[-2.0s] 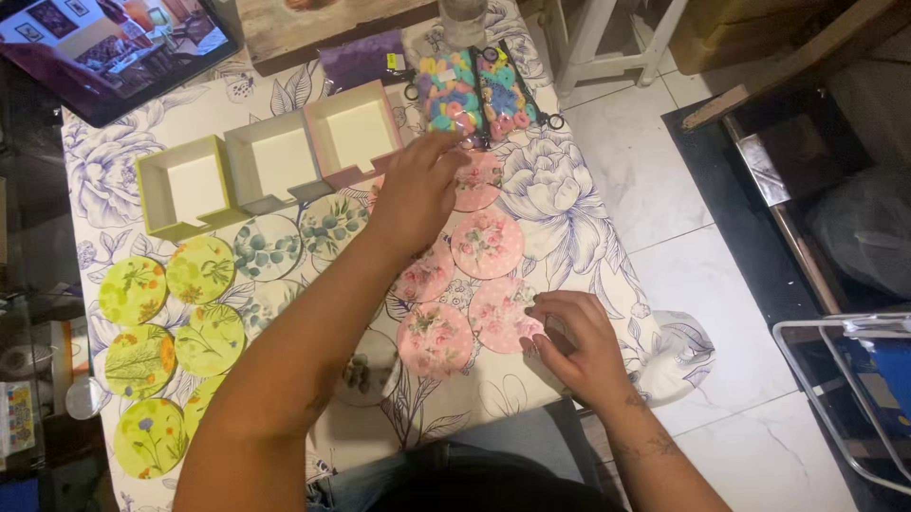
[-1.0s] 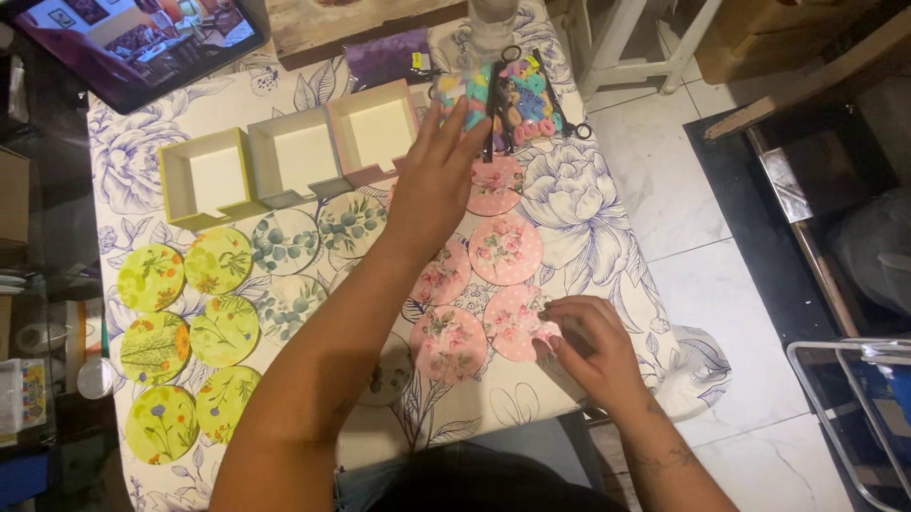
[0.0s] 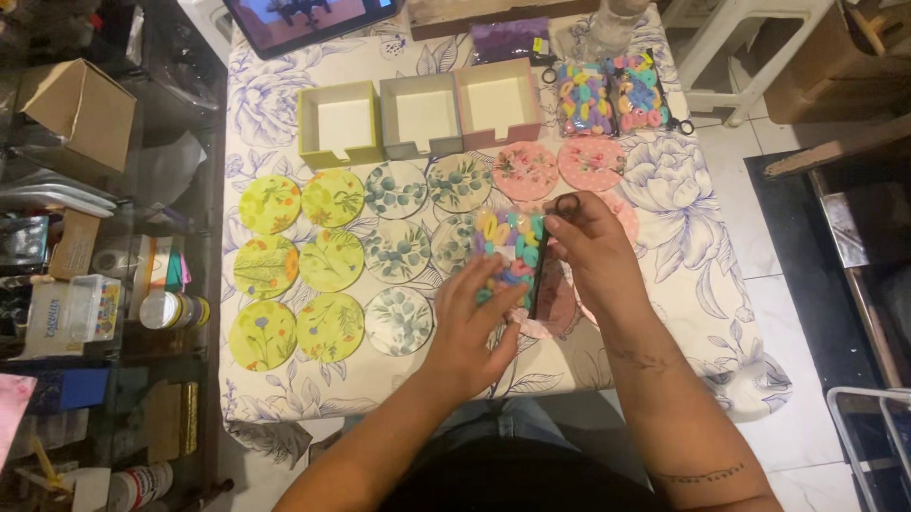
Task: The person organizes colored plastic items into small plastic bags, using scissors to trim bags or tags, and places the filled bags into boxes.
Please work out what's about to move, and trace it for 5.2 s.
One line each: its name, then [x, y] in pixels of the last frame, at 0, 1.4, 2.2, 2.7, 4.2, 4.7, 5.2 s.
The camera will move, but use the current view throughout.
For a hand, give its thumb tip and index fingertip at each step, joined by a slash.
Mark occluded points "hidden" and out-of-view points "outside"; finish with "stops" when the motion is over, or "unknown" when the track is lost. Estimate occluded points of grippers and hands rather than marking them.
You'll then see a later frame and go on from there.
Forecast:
clear zip pouch with black zipper: [510, 256] [480, 362] [481, 377] [474, 365] [465, 363] [473, 373] [470, 371]
bunch of colorful hair ties: [507, 253] [480, 367] [481, 382] [471, 367] [462, 364] [473, 375] [470, 373]
left hand: [512, 322]/[525, 286] [472, 329]/[476, 326] [472, 340]/[461, 324] [463, 333]/[463, 335] [452, 333]/[456, 340] [457, 323]/[461, 326] [453, 326]/[457, 330]
right hand: [552, 219]/[559, 209] [473, 326]/[479, 324] [466, 334]/[464, 323] [469, 337]/[475, 329] [473, 346]/[479, 338] [478, 338]/[472, 334] [467, 341]/[469, 341]

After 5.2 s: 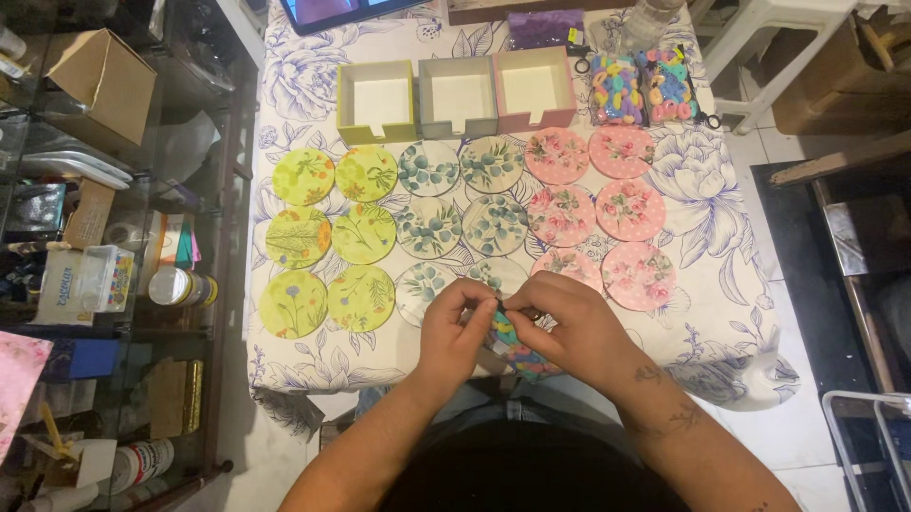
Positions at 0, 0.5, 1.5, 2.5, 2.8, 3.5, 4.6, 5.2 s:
clear zip pouch with black zipper: [514, 337] [509, 334] [498, 324] stops
bunch of colorful hair ties: [514, 338] [509, 336] [496, 325] stops
left hand: [490, 299]/[493, 303] [488, 298]/[489, 302] [471, 291]/[472, 296] [462, 287]/[463, 291] [456, 285]/[460, 289] [456, 285]/[460, 287] [459, 287]/[462, 292] [450, 285]/[455, 290]
right hand: [508, 310]/[510, 310] [509, 313]/[511, 311] [515, 318]/[515, 314] [518, 317]/[522, 310] [518, 312]/[516, 308] [524, 312]/[526, 298] [522, 311]/[527, 306] [527, 312]/[535, 307]

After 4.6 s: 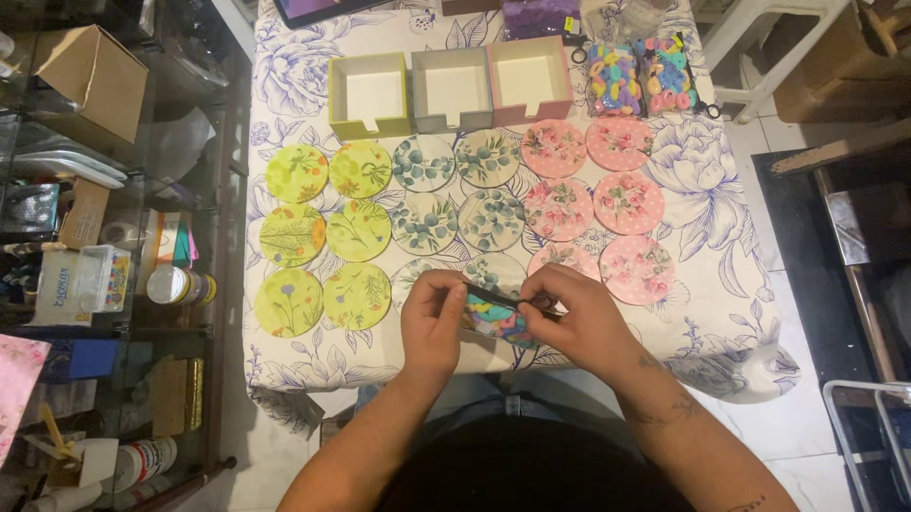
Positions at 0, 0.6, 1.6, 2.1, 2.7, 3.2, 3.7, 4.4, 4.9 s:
left hand: [455, 285]/[459, 289] [446, 283]/[451, 287] [438, 279]/[441, 282] [434, 277]/[436, 281] [431, 276]/[434, 280] [430, 274]/[433, 278] [425, 271]/[430, 275] [434, 263]/[442, 269] [449, 266]/[455, 272]
right hand: [519, 308]/[525, 303] [525, 309]/[532, 304] [529, 310]/[537, 303] [529, 309]/[538, 301] [531, 307]/[537, 300] [534, 305]/[540, 301] [533, 302]/[537, 297] [540, 334]/[523, 307] [547, 348]/[531, 323]

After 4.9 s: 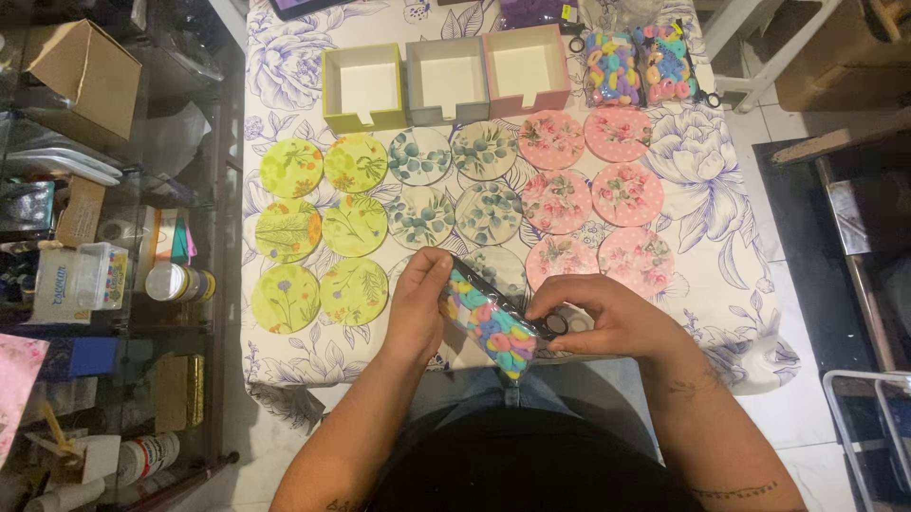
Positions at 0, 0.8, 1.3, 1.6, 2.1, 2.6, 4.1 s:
clear zip pouch with black zipper: [490, 316] [489, 317] [487, 306] [493, 317] [491, 284] [505, 294] [535, 303]
bunch of colorful hair ties: [488, 320] [488, 321] [485, 310] [492, 320] [488, 281] [505, 293] [535, 303]
left hand: [446, 260]/[452, 265] [446, 260]/[450, 265] [430, 258]/[438, 261] [451, 266]/[455, 269] [500, 284]/[464, 223] [500, 302]/[479, 221] [553, 330]/[551, 320]
right hand: [546, 341]/[529, 316] [548, 341]/[533, 322] [585, 333]/[517, 288] [518, 339]/[481, 301] [505, 299]/[487, 255] [525, 305]/[498, 257] [540, 284]/[521, 294]

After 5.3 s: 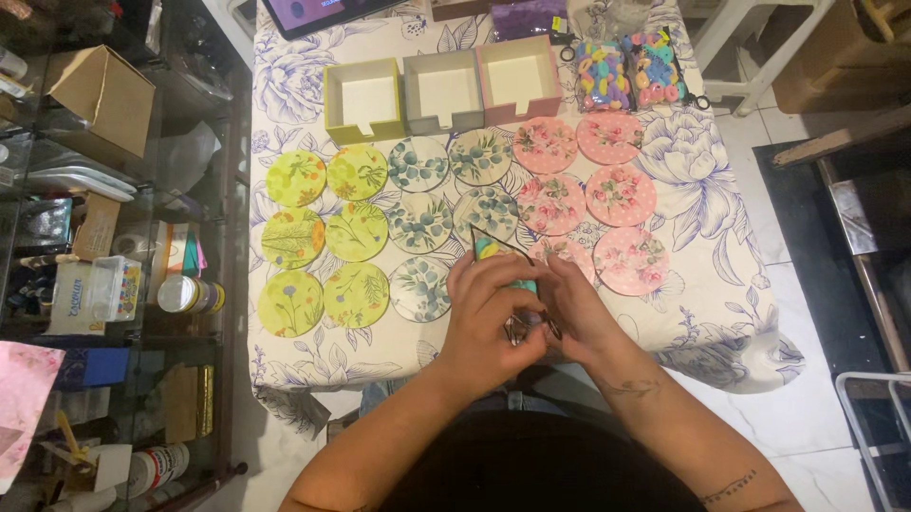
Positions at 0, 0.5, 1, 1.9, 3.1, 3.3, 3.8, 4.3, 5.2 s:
clear zip pouch with black zipper: [510, 273] [556, 209] [580, 29] [524, 59] [526, 42] [526, 41] [524, 35] [529, 9] [611, 22]
bunch of colorful hair ties: [507, 267] [556, 204] [578, 25] [524, 55] [522, 63] [522, 64] stops
left hand: [544, 320]/[538, 309] [523, 288]/[522, 247] [484, 264]/[491, 243] [461, 89]/[453, 45] [480, 47]/[483, 3] [480, 52]/outside [486, 56]/outside [461, 42]/[447, 7] [493, 98]/[511, 91]
right hand: [552, 252]/[506, 253] [577, 209]/[549, 219] [584, 39]/outside [551, 66]/[560, 55] [562, 68]/[566, 67] [566, 64]/[563, 46] [563, 62]/[561, 62] [569, 46]/[564, 34] [626, 52]/[620, 42]

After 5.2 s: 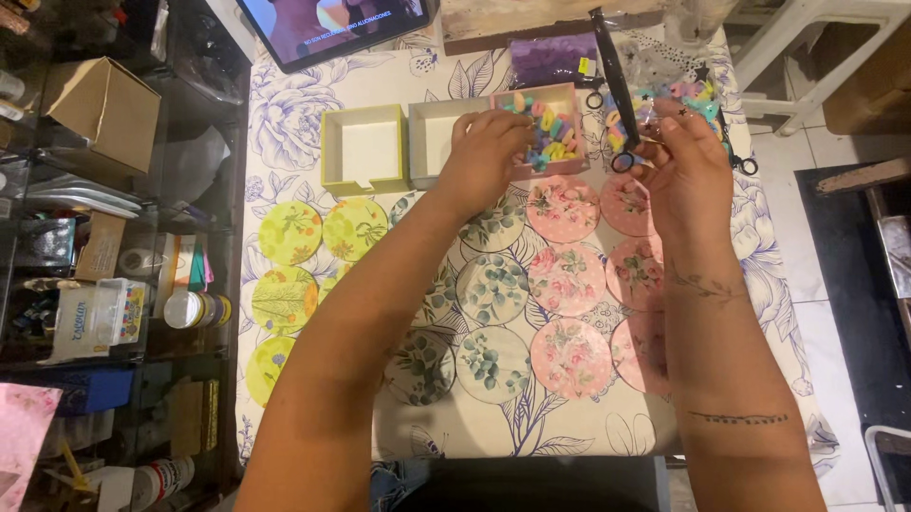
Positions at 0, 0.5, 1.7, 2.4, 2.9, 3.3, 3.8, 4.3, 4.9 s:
clear zip pouch with black zipper: [652, 85] [670, 95] [608, 182] [555, 250] [552, 260] [557, 262] [552, 253] [547, 260] [542, 273]
left hand: [510, 152]/[531, 145] [546, 142]/[549, 132] [599, 266]/[581, 255] [545, 281]/[549, 285] [562, 341]/[552, 321] [545, 332]/[541, 321] [556, 335]/[550, 319] [545, 330]/[541, 321] [521, 316]/[519, 309]
right hand: [667, 122]/[660, 106] [688, 151]/[678, 134] [619, 232]/[615, 214] [582, 301]/[577, 296] [565, 321]/[566, 327] [574, 320]/[574, 326] [566, 323]/[567, 321] [554, 330]/[561, 325] [551, 337]/[557, 334]

